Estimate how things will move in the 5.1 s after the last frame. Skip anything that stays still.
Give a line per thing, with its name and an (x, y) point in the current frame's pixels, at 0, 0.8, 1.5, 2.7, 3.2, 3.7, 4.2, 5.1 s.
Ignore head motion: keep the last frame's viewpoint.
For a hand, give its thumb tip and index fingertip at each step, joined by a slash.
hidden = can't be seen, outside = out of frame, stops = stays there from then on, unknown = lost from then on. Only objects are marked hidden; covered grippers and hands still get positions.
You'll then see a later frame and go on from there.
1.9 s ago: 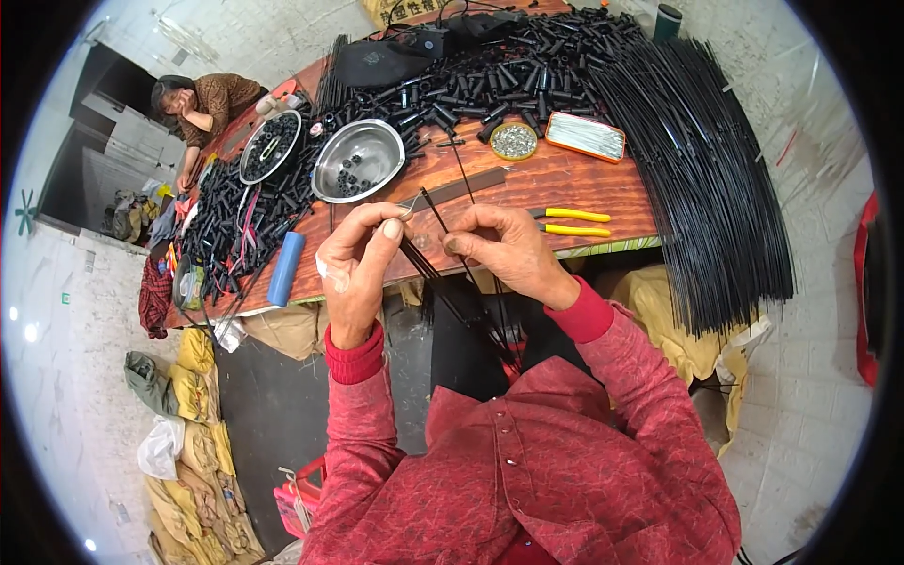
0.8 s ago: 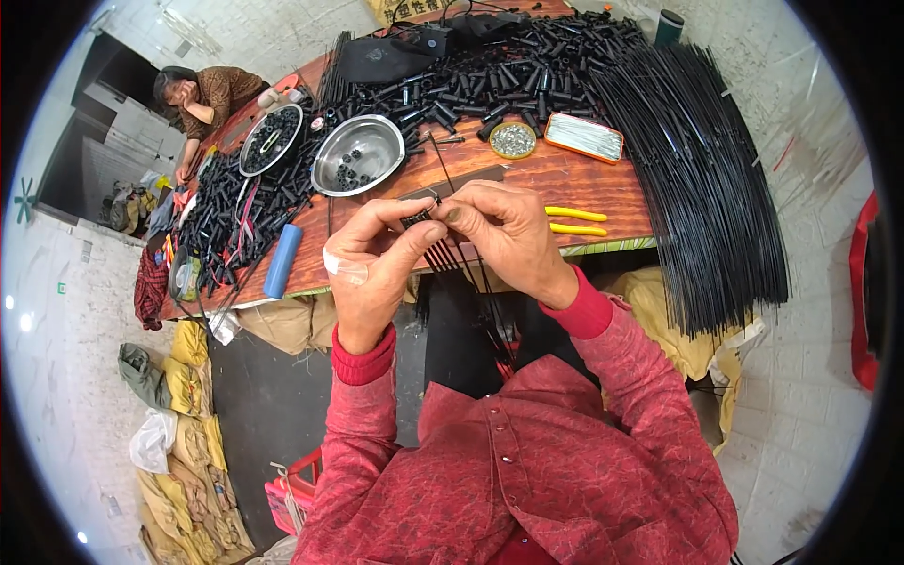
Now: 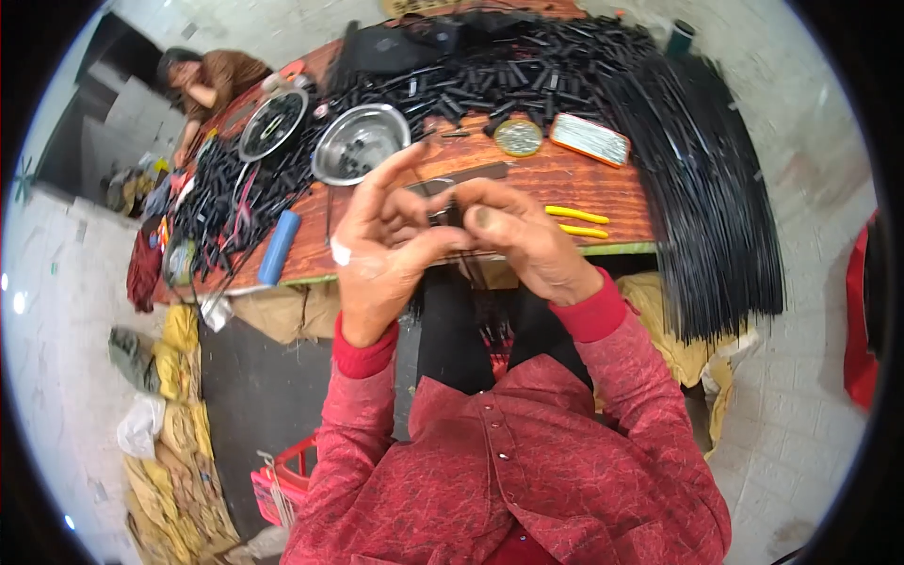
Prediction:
wired bundle of black umbrella ribs: (469, 275) (463, 319) (503, 253) (501, 281) (480, 286) (489, 289) (535, 301) (521, 288)
left hand: (462, 227)/(423, 149) (445, 258)/(419, 224) (505, 241)/(469, 172) (398, 206)/(421, 192) (330, 256)/(353, 230) (338, 235)/(360, 207) (419, 187)/(440, 166) (463, 201)/(472, 170)
right hand: (473, 221)/(443, 204) (479, 169)/(448, 163) (514, 218)/(505, 219) (552, 229)/(523, 228) (607, 249)/(587, 229) (637, 232)/(626, 216) (667, 210)/(679, 219) (586, 240)/(522, 205)

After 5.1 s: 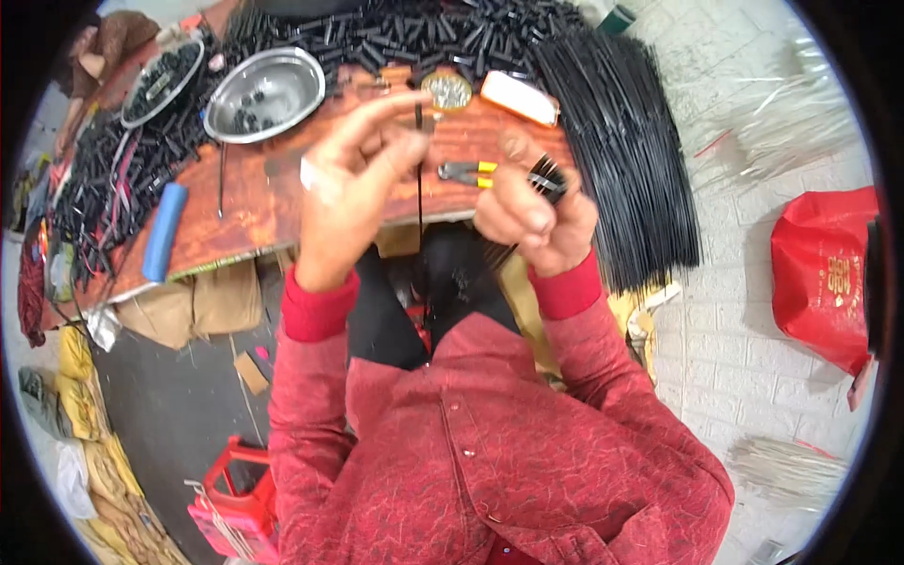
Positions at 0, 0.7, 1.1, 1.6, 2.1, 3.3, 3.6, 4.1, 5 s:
wired bundle of black umbrella ribs: (506, 243) (483, 242) (487, 241) (478, 242) (471, 241) (456, 252) (448, 237) (443, 259) (473, 301)
left hand: (418, 138)/(426, 102) (451, 165)/(463, 140) (449, 168)/(462, 135) (442, 175)/(448, 127) (434, 177)/(435, 124) (424, 186)/(429, 143) (417, 170)/(393, 102) (406, 195)/(393, 133) (448, 249)/(436, 211)
right hand: (592, 186)/(513, 142) (555, 159)/(494, 116) (552, 154)/(496, 116) (541, 152)/(488, 117) (526, 151)/(480, 118) (462, 201)/(461, 144) (438, 185)/(431, 138) (439, 192)/(432, 157) (477, 235)/(475, 226)

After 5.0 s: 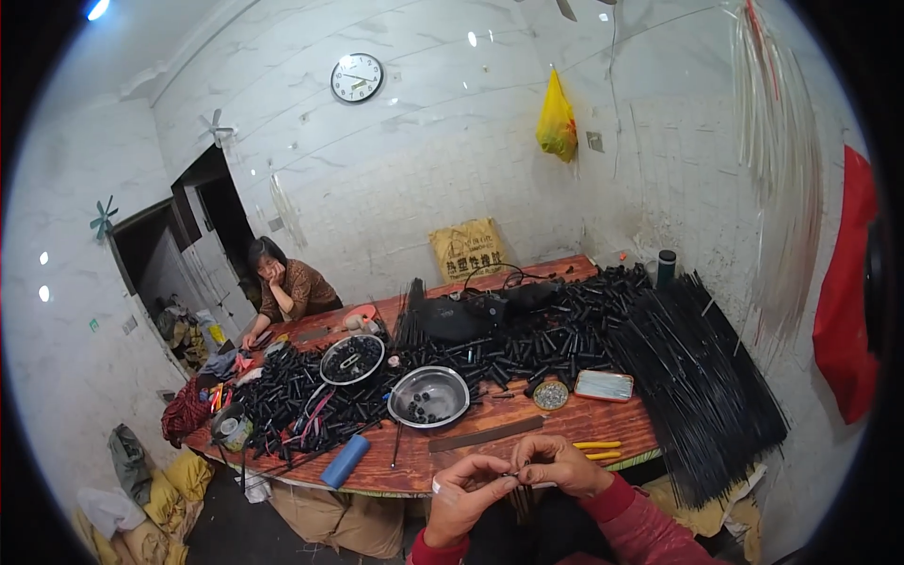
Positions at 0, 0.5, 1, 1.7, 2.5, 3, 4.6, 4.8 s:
wired bundle of black umbrella ribs: (521, 504) (516, 471) (509, 479) (509, 483) (509, 492) (510, 464) (498, 481) (499, 480)
round black plastic umbrella notch cap: hidden hidden hidden hidden hidden (442, 411) (480, 438) (480, 440)
left hand: (510, 480)/(504, 464) (500, 445)/(485, 433) (493, 453)/(482, 439) (491, 460)/(476, 440) (498, 493)/(488, 475) (435, 406)/(437, 401) (473, 435)/(480, 433) (471, 438)/(479, 437)
right hand: (520, 472)/(523, 469) (511, 446)/(515, 439) (505, 460)/(508, 447) (500, 464)/(497, 459) (507, 490)/(509, 484) (514, 462)/(520, 459) (488, 462)/(479, 455) (489, 461)/(482, 455)

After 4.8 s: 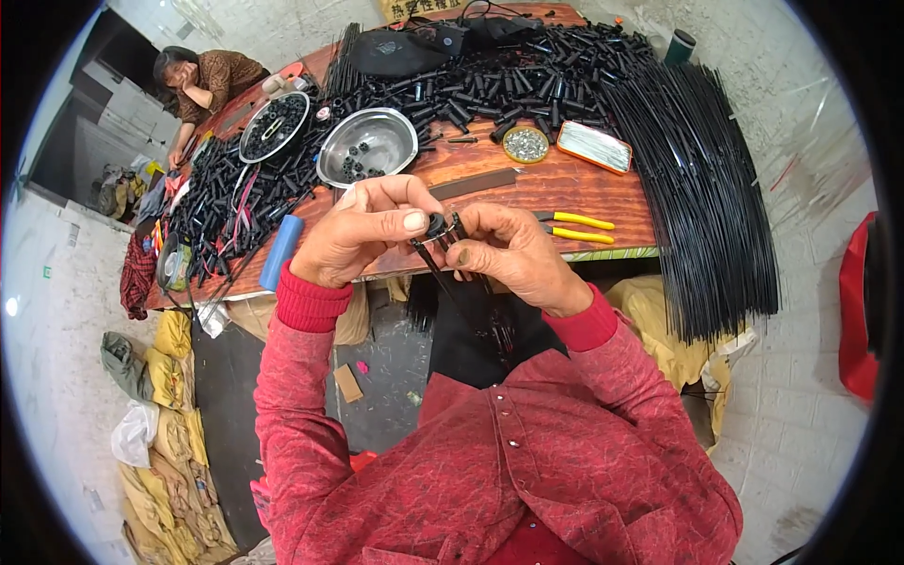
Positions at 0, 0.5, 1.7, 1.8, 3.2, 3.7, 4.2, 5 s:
wired bundle of black umbrella ribs: (469, 290) (472, 288) (477, 287) (478, 286) (485, 284) stops
round black plastic umbrella notch cap: (435, 223) (427, 209) (442, 216) (443, 215) (452, 213) (454, 213) (454, 219) (441, 224)
left hand: (420, 221)/(433, 217) (410, 198)/(439, 195) (428, 192)/(427, 205) (430, 192)/(426, 208) (443, 246)/(442, 211) (449, 238)/(448, 211) (453, 242)/(454, 211) (437, 241)/(444, 210)
right hand: (452, 258)/(440, 244) (451, 250)/(441, 242) (456, 244)/(453, 240) (457, 245)/(453, 242) (466, 241)/(458, 240) (467, 237)/(467, 241) (471, 240)/(470, 246) (451, 259)/(467, 256)

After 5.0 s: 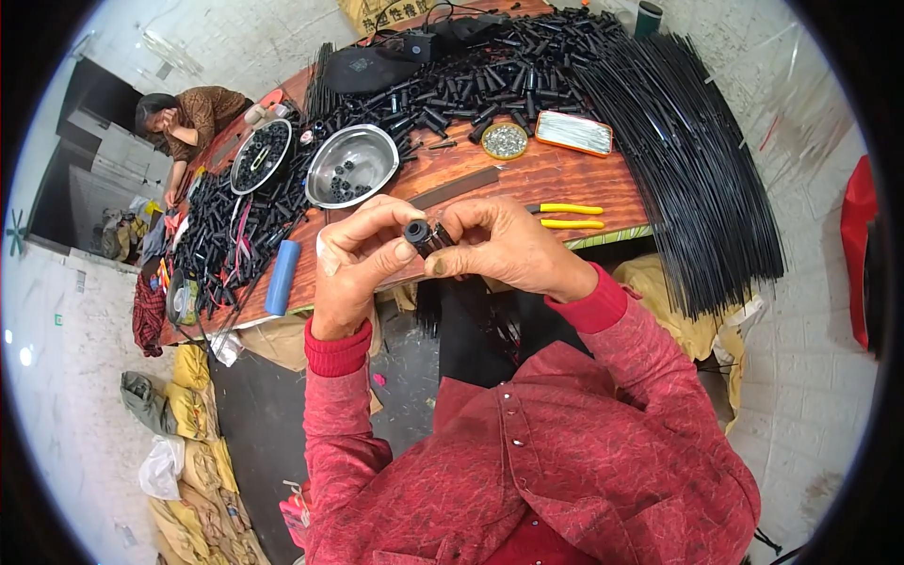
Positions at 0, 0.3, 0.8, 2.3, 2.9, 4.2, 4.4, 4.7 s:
wired bundle of black umbrella ribs: (473, 290) (474, 289) (473, 290) (460, 288) (452, 283) (438, 299) (432, 301) (430, 301)
round black plastic umbrella notch cap: (418, 232) (415, 224) (410, 222) (389, 217) (379, 209) (358, 240) stops
left hand: (415, 250)/(419, 218) (414, 238)/(418, 212) (401, 236)/(406, 204) (388, 228)/(382, 194) (378, 217)/(366, 185) (350, 258)/(350, 207) (350, 258)/(349, 205) (345, 265)/(348, 210)
right hand: (431, 265)/(448, 260) (431, 270)/(446, 256) (423, 263)/(445, 254) (414, 244)/(443, 250) (394, 234)/(420, 238) (400, 267)/(425, 265) (393, 272)/(434, 267) (394, 274)/(431, 266)

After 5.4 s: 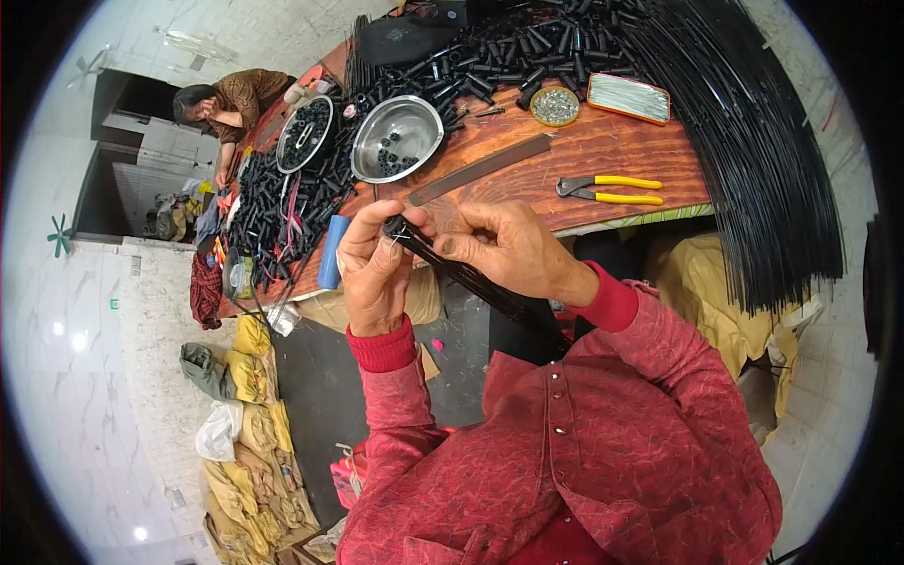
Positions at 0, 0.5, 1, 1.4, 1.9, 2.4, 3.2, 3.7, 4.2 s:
wired bundle of black umbrella ribs: (476, 282) (480, 282) (487, 290) (490, 269) (498, 261) (513, 269) (490, 280) (504, 270) (500, 274)
round black plastic umbrella notch cap: (395, 226) (401, 224) (410, 234) (429, 211) (456, 196) (460, 195) (443, 192) (466, 181) (465, 184)
yellow-handled pliers: (606, 189) (606, 189) (606, 189) (606, 189) (606, 189) (611, 192) (616, 194) (587, 166) (576, 160)
left hand: (390, 245)/(394, 202) (401, 245)/(401, 205) (418, 257)/(405, 218) (448, 237)/(426, 196) (471, 207)/(452, 176) (479, 209)/(460, 170) (450, 201)/(471, 190) (449, 191)/(482, 139) (468, 195)/(485, 145)
right hand: (439, 248)/(468, 249) (443, 241)/(471, 254) (445, 248)/(474, 263) (467, 224)/(473, 226) (488, 221)/(484, 177) (519, 190)/(513, 185) (628, 215)/(642, 215) (616, 206)/(604, 182) (628, 182)/(577, 157)

